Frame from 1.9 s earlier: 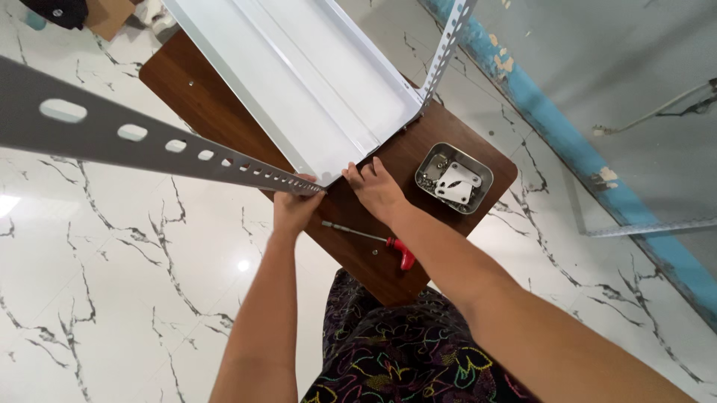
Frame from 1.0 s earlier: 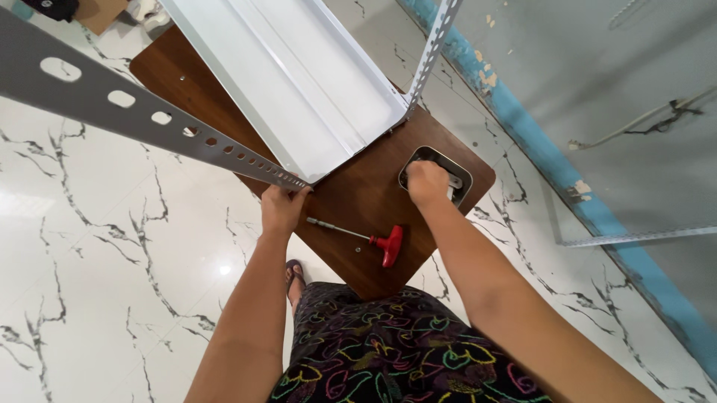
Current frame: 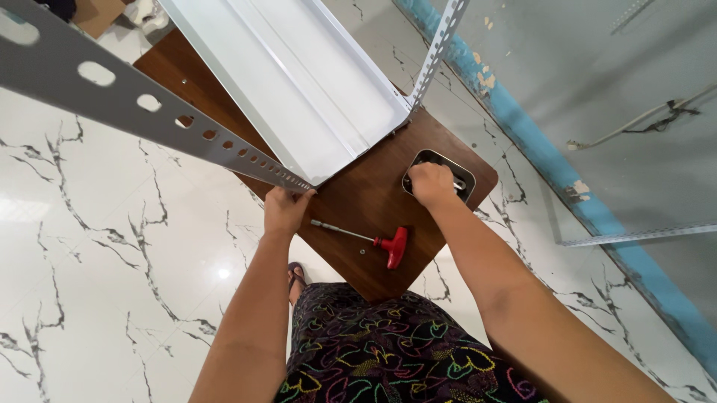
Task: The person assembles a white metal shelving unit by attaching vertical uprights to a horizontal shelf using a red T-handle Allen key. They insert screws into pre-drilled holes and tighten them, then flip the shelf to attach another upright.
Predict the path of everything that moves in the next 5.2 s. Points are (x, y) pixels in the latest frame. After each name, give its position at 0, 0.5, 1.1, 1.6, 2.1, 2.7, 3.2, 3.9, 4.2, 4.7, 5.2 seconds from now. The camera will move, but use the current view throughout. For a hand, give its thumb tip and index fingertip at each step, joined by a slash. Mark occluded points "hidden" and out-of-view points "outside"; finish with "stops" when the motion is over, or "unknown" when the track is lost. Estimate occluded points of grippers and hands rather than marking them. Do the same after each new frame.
small metal bolt: hidden hidden (413, 177) (327, 157) (315, 169) hidden hidden hidden hidden hidden hidden
small metal nut: hidden hidden hidden hidden hidden hidden hidden hidden (407, 160) (331, 188) (324, 181)
left hand: (313, 192)/(302, 189) (311, 193)/(306, 181) (311, 191)/(303, 178) (312, 187)/(304, 171) (310, 185)/(307, 171) (309, 184)/(303, 173) (309, 188)/(306, 183) (312, 186)/(308, 179) stops
right hand: (419, 183)/(418, 183) (423, 189)/(419, 184) (416, 180)/(414, 175) (330, 161)/(328, 157) (320, 170)/(312, 171) (326, 187)/(311, 175) (440, 170)/(437, 166) (429, 173)/(426, 163) (411, 158)/(410, 154) (333, 190)/(333, 185) (325, 185)/(324, 182)

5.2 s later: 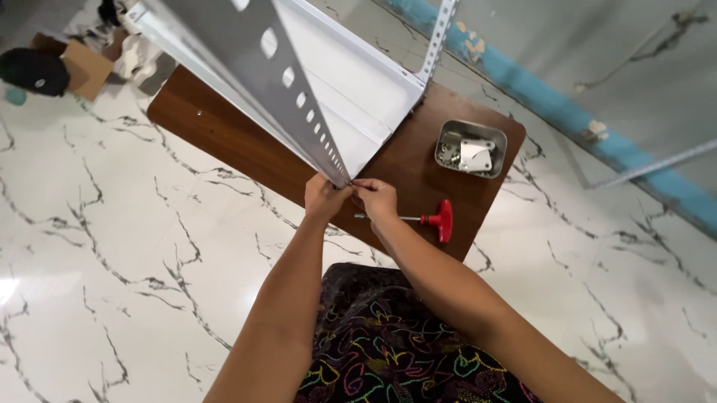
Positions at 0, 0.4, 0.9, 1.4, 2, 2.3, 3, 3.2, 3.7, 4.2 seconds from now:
red T-handle wrench: (416, 218) (416, 218) (416, 218) (416, 218) (402, 216) (429, 227) (406, 222) stops
right hand: (356, 186)/(353, 184) (356, 181)/(354, 179) (354, 179)/(355, 181) (352, 207)/(345, 196) (417, 216)/(406, 202) (453, 251)/(436, 242) (430, 248)/(421, 238) (432, 246)/(421, 235) (432, 231)/(430, 219) (438, 236)/(433, 224)

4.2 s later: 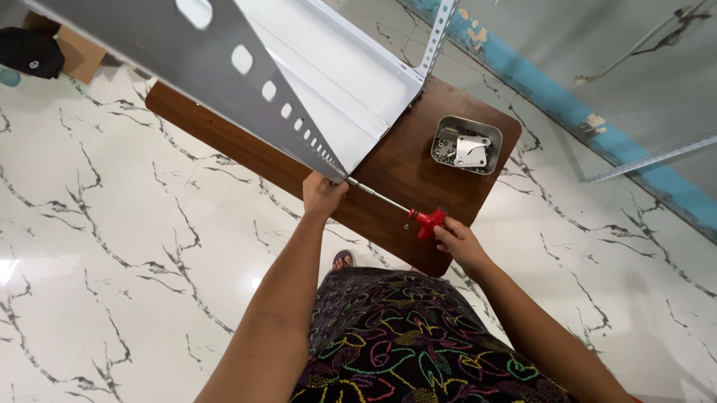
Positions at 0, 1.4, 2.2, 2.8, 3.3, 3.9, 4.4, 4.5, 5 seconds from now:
right hand: (435, 229)/(430, 217) (435, 240)/(429, 230) (438, 236)/(433, 228) (440, 239)/(436, 226) (440, 238)/(433, 227) (444, 234)/(445, 224) (444, 234)/(438, 229) (448, 237)/(439, 228) (444, 227)/(440, 224)

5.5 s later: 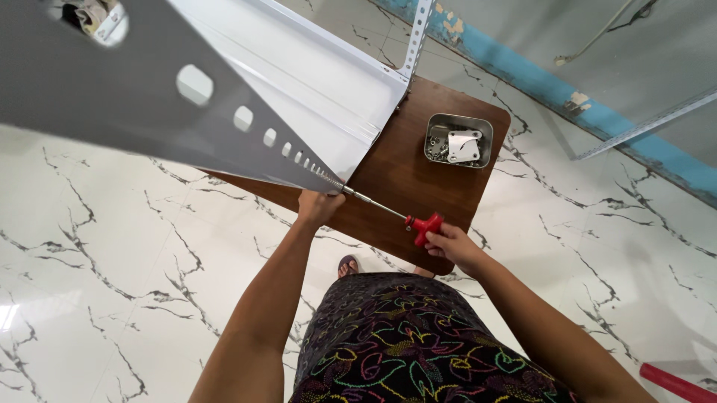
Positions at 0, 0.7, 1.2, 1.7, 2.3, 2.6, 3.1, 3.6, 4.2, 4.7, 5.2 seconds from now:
red T-handle wrench: (402, 216) (399, 216) (402, 217) (402, 213) (422, 222) (414, 222) stops
small metal bolt: hidden hidden hidden hidden hidden hidden hidden (435, 152) (396, 211) (317, 166) (336, 163)
left hand: (341, 196)/(342, 183) (340, 195)/(342, 184) (347, 199)/(336, 197) (340, 194)/(336, 192) (342, 196)/(334, 189) (343, 221)/(312, 203) (409, 199)/(397, 188) (427, 173)/(421, 160) (392, 214)/(390, 209) (315, 168)/(312, 164) (334, 166)/(331, 164)
right hand: (429, 232)/(423, 229) (433, 226)/(426, 226) (437, 221)/(428, 223) (434, 208)/(422, 223) (453, 213)/(440, 228) (450, 229)/(453, 225) (453, 159)/(444, 161) (439, 158)/(439, 152) (420, 188)/(427, 185) (429, 180)/(431, 183) (434, 183)/(433, 186)

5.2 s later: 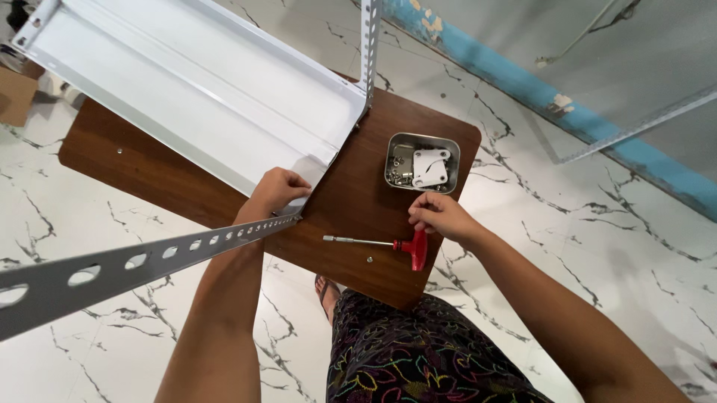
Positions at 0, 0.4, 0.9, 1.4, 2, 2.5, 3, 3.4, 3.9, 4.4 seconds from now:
small metal nut: hidden hidden hidden hidden (381, 158) (317, 196) stops
right hand: (413, 211)/(413, 213) (408, 206)/(408, 208) (416, 172)/(416, 170) (407, 155)/(405, 157) (386, 164)/(384, 156) (318, 196)/(321, 193) (320, 194)/(321, 196) (319, 194)/(321, 193) (319, 195)/(330, 196) (320, 201)/(327, 196)

